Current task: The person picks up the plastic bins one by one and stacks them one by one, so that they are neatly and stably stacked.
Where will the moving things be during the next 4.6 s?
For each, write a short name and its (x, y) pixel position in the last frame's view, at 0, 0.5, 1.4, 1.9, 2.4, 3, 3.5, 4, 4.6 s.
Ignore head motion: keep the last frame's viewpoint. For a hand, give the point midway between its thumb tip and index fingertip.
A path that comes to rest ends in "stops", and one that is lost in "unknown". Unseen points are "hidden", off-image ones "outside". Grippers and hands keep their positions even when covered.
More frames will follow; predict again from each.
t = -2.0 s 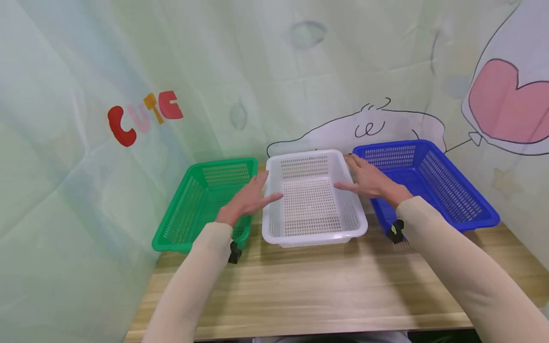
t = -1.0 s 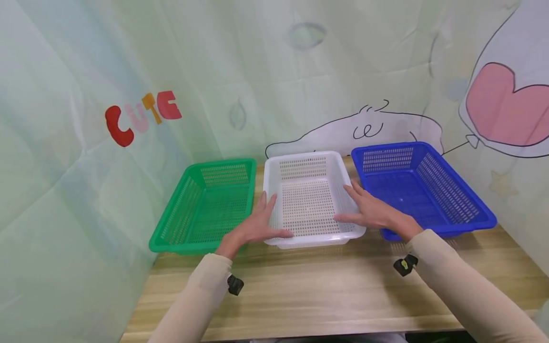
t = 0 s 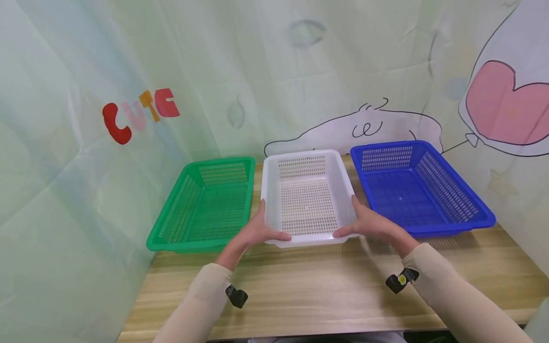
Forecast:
white plastic basket: (307, 197) (307, 196) (307, 189) (305, 180) (283, 172) (245, 170) (223, 173) (208, 179) (203, 186)
left hand: (276, 214) (268, 214) (265, 208) (258, 197) (233, 189) (194, 189) (169, 191) (150, 198) (145, 205)
right hand: (326, 212) (334, 211) (336, 204) (334, 195) (311, 187) (264, 185) (237, 188) (220, 191) (214, 194)

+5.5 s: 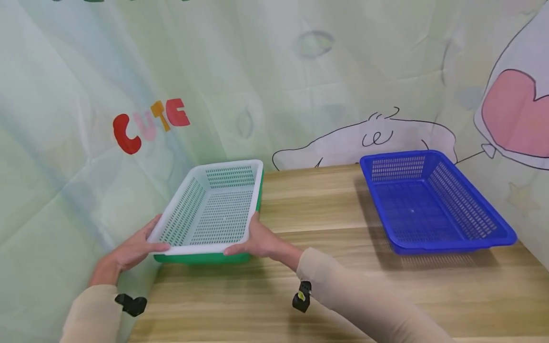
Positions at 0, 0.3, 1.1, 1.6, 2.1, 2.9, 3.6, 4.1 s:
white plastic basket: (214, 209) (215, 213) (217, 216) (220, 215) (237, 211) (264, 205) (280, 204) (290, 202)
green plastic basket: (206, 258) (206, 258) (206, 262) (212, 261) (232, 256) (264, 249) (281, 246) (292, 246)
left hand: (161, 226) (161, 231) (166, 234) (168, 234) (187, 229) (218, 222) (234, 219) (245, 217)
right hand: (221, 220) (222, 229) (229, 232) (237, 227) (258, 224) (289, 217) (306, 216) (318, 215)

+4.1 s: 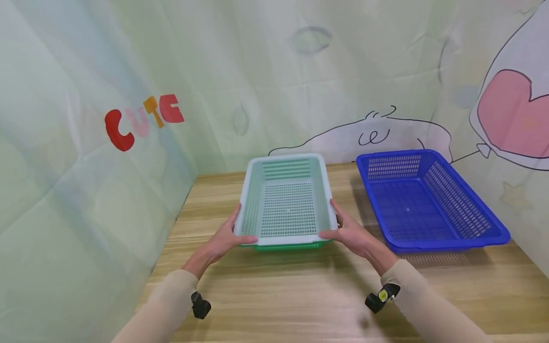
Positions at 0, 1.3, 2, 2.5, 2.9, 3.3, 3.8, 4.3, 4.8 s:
white plastic basket: (287, 201) (303, 198) (309, 197) stops
green plastic basket: (289, 247) (305, 246) (312, 244) (310, 244) (310, 244) (309, 244) (309, 245) (308, 245) (301, 243)
left hand: (241, 216) (259, 214) (264, 213) (264, 213) (265, 213) (264, 213) (264, 213) (265, 209) (267, 197)
right hand: (315, 214) (335, 211) (340, 210) (340, 211) unknown

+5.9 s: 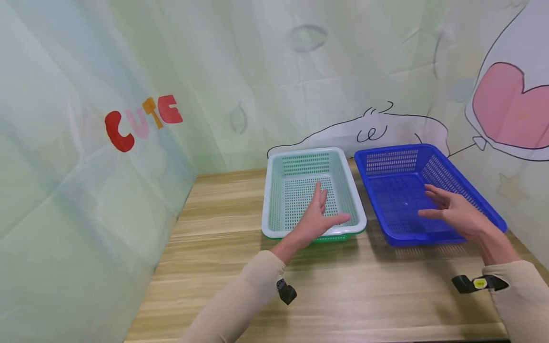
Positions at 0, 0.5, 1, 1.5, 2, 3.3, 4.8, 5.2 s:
blue plastic basket: (423, 192) (423, 192) (423, 192) (423, 192) (423, 192) (423, 192) (430, 184) (432, 180)
left hand: (321, 195) (356, 203) (376, 211) (382, 223) (378, 220) (378, 215) (382, 204) (381, 198)
right hand: (408, 196) (442, 194) (462, 195) (475, 200) (468, 207) (471, 214) unknown

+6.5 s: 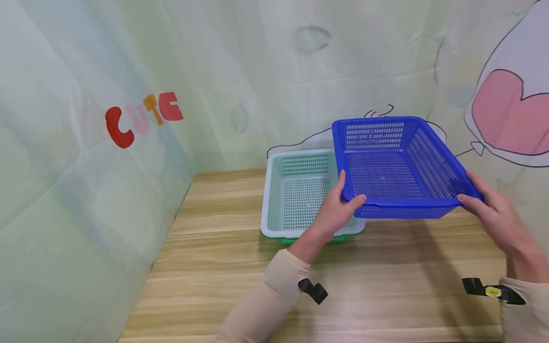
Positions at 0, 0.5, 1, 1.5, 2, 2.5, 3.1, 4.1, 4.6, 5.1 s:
blue plastic basket: (397, 166) (402, 168) (402, 169) (382, 167) (364, 171) (365, 171) (362, 176) (354, 187) (352, 188) (351, 190)
left hand: (343, 181) (342, 182) (340, 182) (321, 183) (305, 188) (305, 190) (306, 194) (305, 209) (303, 213) (303, 216)
right hand: (450, 181) (449, 180) (446, 180) (424, 181) (407, 183) (408, 183) (397, 193) (385, 206) (383, 210) (381, 212)

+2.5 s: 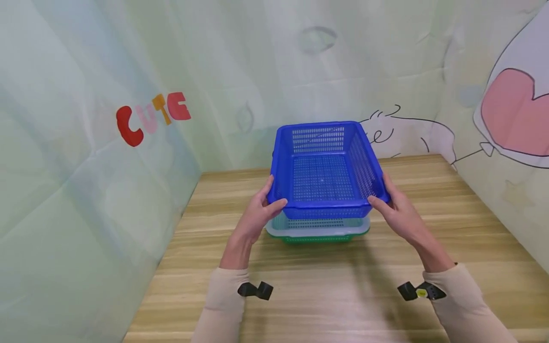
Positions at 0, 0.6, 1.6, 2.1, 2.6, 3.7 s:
blue plastic basket: (324, 170) (322, 174) (316, 185) (316, 187) (315, 189) hidden
left hand: (268, 187) (269, 191) (269, 205) (268, 210) (269, 212) unknown
right hand: (363, 181) (355, 191) (346, 204) (345, 208) (344, 210) unknown

